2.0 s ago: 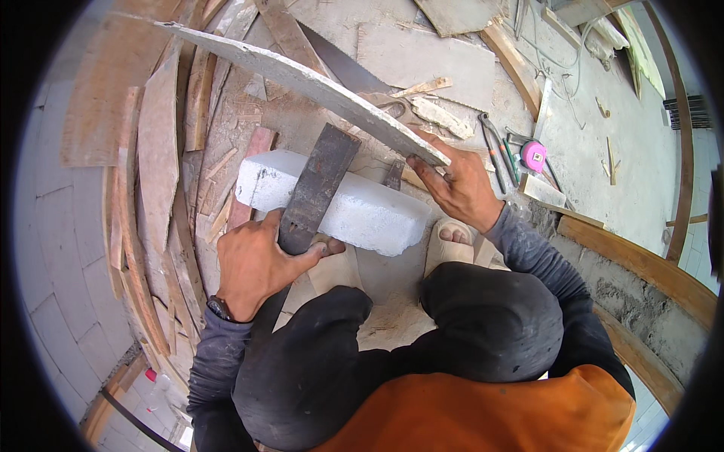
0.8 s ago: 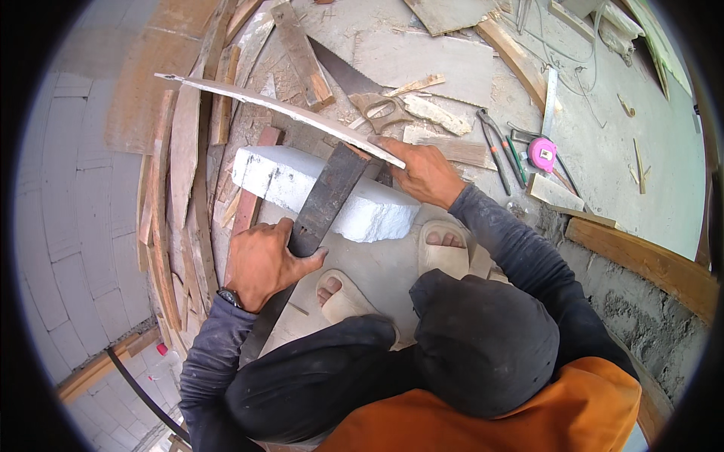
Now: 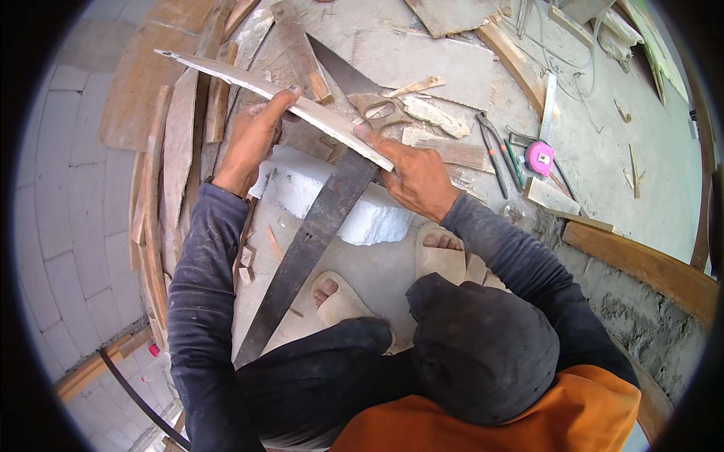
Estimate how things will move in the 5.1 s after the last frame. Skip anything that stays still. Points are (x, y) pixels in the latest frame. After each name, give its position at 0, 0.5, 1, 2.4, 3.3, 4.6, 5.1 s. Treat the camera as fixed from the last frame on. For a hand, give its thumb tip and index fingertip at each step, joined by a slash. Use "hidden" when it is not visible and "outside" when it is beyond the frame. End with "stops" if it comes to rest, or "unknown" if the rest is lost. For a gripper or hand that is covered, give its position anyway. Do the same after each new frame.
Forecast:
thin plywood sheet: (281, 97) (284, 79) (293, 83) (287, 108) stops
thin metal nail: hidden hidden hidden (301, 140) hidden (340, 139) (332, 176)
left hand: (288, 88)/(291, 118) (292, 84)/(286, 110) (254, 119)/(279, 125) (263, 119)/(302, 109) (286, 221)/(298, 217) (332, 147)/(330, 139) (316, 180)/(318, 172)
right hand: (388, 170)/(361, 125) (387, 166)/(356, 120) (393, 165)/(370, 121) (321, 142)/(315, 126) (485, 132)/(478, 139) (449, 133)/(441, 132) (444, 203)/(455, 176)

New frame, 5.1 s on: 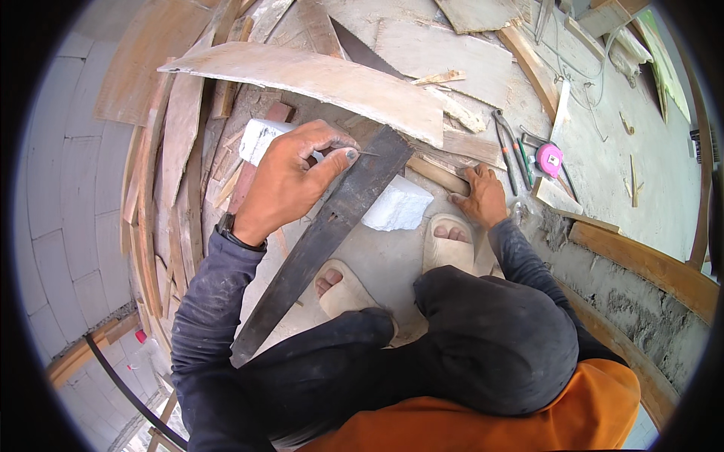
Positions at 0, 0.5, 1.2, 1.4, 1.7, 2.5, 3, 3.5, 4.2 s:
long dark wooden beam: (320, 241) (320, 241) (320, 241) (320, 241) (313, 258) (307, 258) (306, 262) (305, 262) (296, 250)
hatchet with wooden handle: (447, 180) (450, 179) (452, 178) (489, 151) (512, 186) (443, 209) (448, 208) (451, 211) (481, 202)
thin metal nail: (364, 154) (353, 176) (350, 190) (355, 191) (358, 173) (337, 180) hidden hidden hidden
left hand: (348, 157)/(348, 148) (330, 180)/(330, 168) (329, 197)/(329, 185) (334, 200)/(333, 187) (337, 182)/(337, 173) (329, 188)/(328, 173) (332, 183)/(334, 165) (329, 184)/(330, 165) (266, 266)/(269, 253)
right hand: (455, 196)/(467, 171) (460, 198)/(464, 171) (457, 192)/(469, 174) (489, 176)/(504, 168) (487, 199)/(494, 202) (459, 243)/(464, 208) (460, 244)/(463, 201) (459, 237)/(463, 198) (475, 222)/(494, 210)

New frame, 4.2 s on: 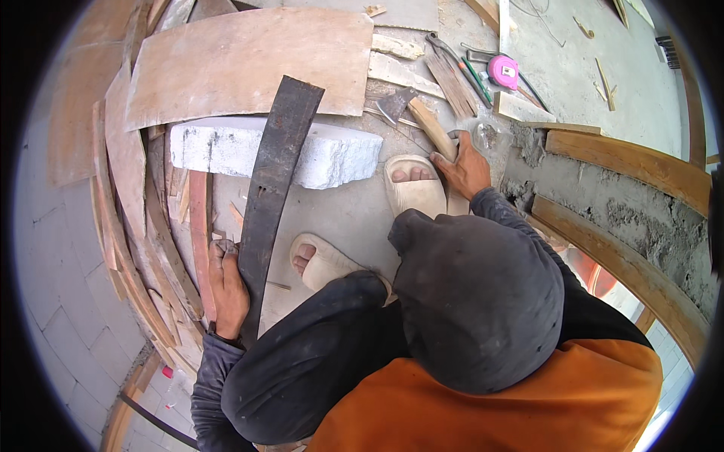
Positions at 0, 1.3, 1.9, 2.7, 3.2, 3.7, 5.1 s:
thin plywood sheet: (251, 62) (251, 62) (251, 62) (251, 62) (251, 62) (246, 71) (221, 69)
long dark wooden beam: (258, 240) (261, 296) (268, 291) (264, 288) (270, 243) (249, 220) (249, 220)
hatchet with wooden handle: (437, 133) hidden hidden hidden (398, 164) stops
left hand: (232, 266)/(232, 252) (235, 274)/(234, 270) (240, 276)/(242, 272) (235, 279)/(234, 274) (222, 290)/(231, 292) (172, 209)/(186, 190) (176, 88)/(175, 73)
right hand: (435, 156)/(454, 139) (302, 54)/(305, 65) (296, 51)/(304, 65) (294, 59)/(300, 69) (290, 52)/(288, 69) (350, 83)/(373, 76) (331, 102)/(323, 76)

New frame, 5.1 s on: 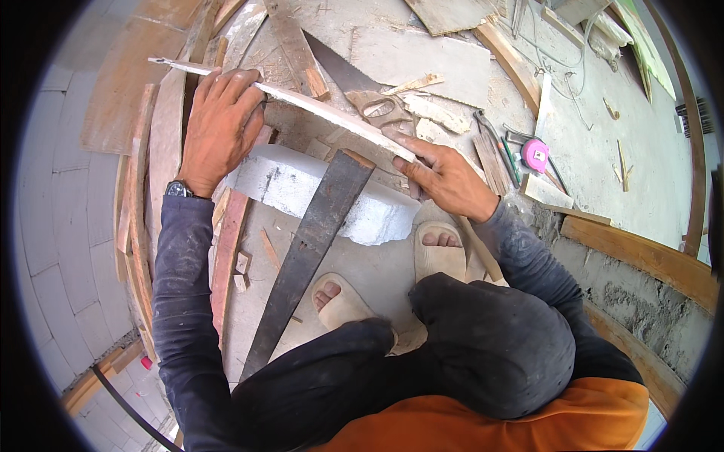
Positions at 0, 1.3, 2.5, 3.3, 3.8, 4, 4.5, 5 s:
thin plywood sheet: (288, 97) (281, 109) (279, 103) (281, 99) (267, 100) (272, 104) (286, 116) (285, 115)
long dark wooden beam: (303, 258) (312, 265) (318, 267) (318, 267) (318, 267) (318, 267) (317, 272) (322, 274)
left hand: (253, 106)/(257, 92) (282, 262)/(288, 264) (359, 151)/(363, 145) (370, 153)/(367, 126) (364, 169)/(358, 141) (361, 179)/(352, 146) (378, 174)/(361, 175) (380, 174)/(367, 175)
right hand: (398, 167)/(391, 139) (400, 185)/(380, 142) (415, 192)/(394, 154) (407, 179)/(401, 154) (391, 162)/(395, 159) (398, 185)/(397, 178) (399, 189)/(398, 177) (394, 190)/(396, 178)

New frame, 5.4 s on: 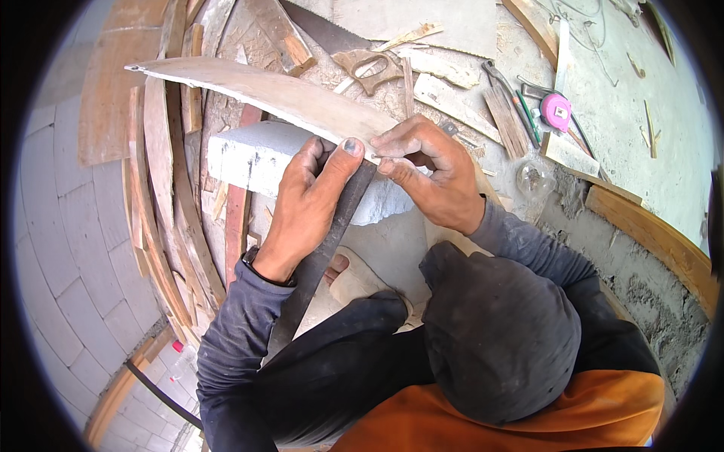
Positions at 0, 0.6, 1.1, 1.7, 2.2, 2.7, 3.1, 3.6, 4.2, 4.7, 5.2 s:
thin plywood sheet: (266, 94) (262, 98) (259, 98) (246, 93) (252, 96) (268, 92) (276, 87) (269, 88) (257, 91) stops
hatchet with wooden handle: (483, 181) (483, 181) (483, 181) (483, 181) (483, 181) (483, 181) (473, 177) (494, 169) (477, 147) (480, 135) (462, 141)
thin metal nail: hidden hidden hidden (385, 141) (381, 136) (371, 132) (383, 125) (388, 124) (384, 125) (386, 129) (372, 149)
left hand: (356, 147)/(351, 157) (357, 144)/(351, 157) (343, 168)/(330, 129) (354, 155)/(354, 136) (367, 141)/(360, 123) (360, 140)/(346, 134) (365, 138)/(349, 123) (377, 131)/(353, 121) (373, 135)/(355, 126) (375, 137)/(359, 127) (350, 153)/(348, 127)
right hand: (380, 168)/(384, 151) (380, 167)/(386, 153) (383, 164)/(385, 151) (390, 146)/(389, 143) (384, 137)/(385, 130) (449, 142)/(447, 135) (456, 170)/(470, 145) (488, 146)/(473, 147) (462, 150)/(457, 118) (463, 152)/(458, 113) (436, 148)/(436, 104)

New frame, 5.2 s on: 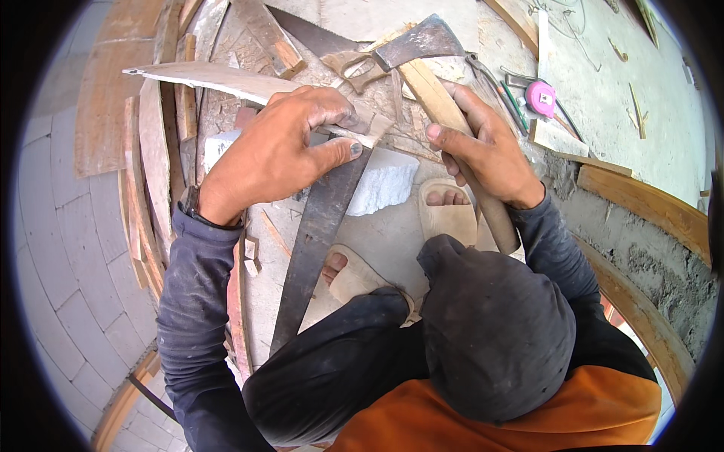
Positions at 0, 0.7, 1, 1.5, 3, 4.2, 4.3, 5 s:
thin plywood sheet: (255, 87) (251, 87) (250, 88) (251, 90) (249, 93) (251, 113) stops
hatchet with wooden handle: (450, 122) (460, 124) (471, 101) (450, 130) (449, 139) (467, 152) (464, 152) (473, 143)
thin metal nail: hidden hidden hidden hidden hidden (291, 217) (299, 211) (262, 226)
left hand: (344, 141)/(341, 117) (349, 144)/(338, 123) (349, 143)/(340, 123) (352, 146)/(342, 125) (352, 153)/(332, 125) (288, 222)/(285, 216) (294, 212)/(290, 206) (255, 213)/(251, 203)
right hand: (426, 131)/(424, 93) (451, 133)/(447, 104) (460, 115)/(455, 89) (455, 131)/(451, 94) (459, 142)/(450, 92) (474, 151)/(480, 136) stops

